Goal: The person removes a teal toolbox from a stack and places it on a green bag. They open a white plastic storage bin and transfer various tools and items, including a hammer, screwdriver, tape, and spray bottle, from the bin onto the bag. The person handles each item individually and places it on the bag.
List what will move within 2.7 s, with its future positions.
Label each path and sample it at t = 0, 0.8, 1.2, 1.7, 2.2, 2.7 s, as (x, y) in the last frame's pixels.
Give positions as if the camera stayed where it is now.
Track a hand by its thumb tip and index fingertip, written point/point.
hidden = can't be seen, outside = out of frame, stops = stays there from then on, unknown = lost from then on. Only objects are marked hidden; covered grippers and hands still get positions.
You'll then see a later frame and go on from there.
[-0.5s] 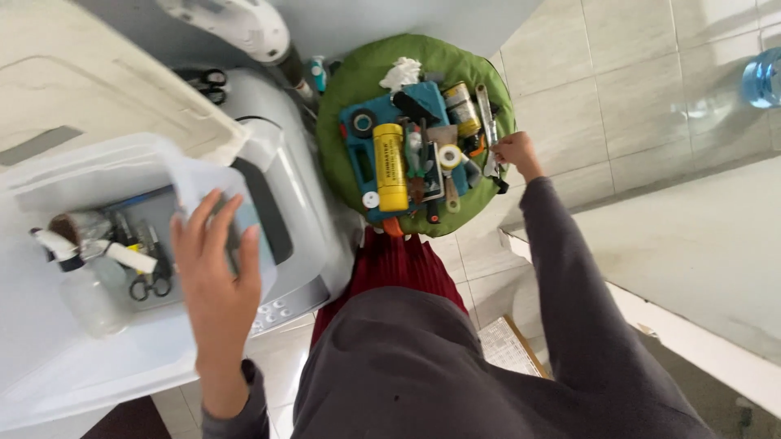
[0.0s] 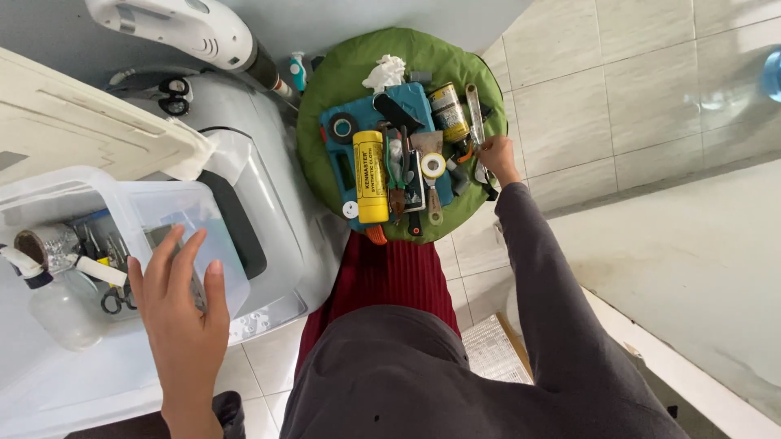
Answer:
small thin metal tool: (473, 151) (469, 152) (457, 112) (62, 276) hidden hidden
left hand: (218, 267)/(206, 236) (206, 274)/(188, 244) (117, 309)/(91, 288) (43, 348)/(13, 338) (38, 355)/(18, 336) (31, 358)/(13, 341)
right hand: (479, 154)/(485, 149) (471, 158)/(471, 155) (468, 110)/(462, 111) (76, 263)/(85, 258) (233, 241)/(229, 244) (252, 241)/(248, 240)

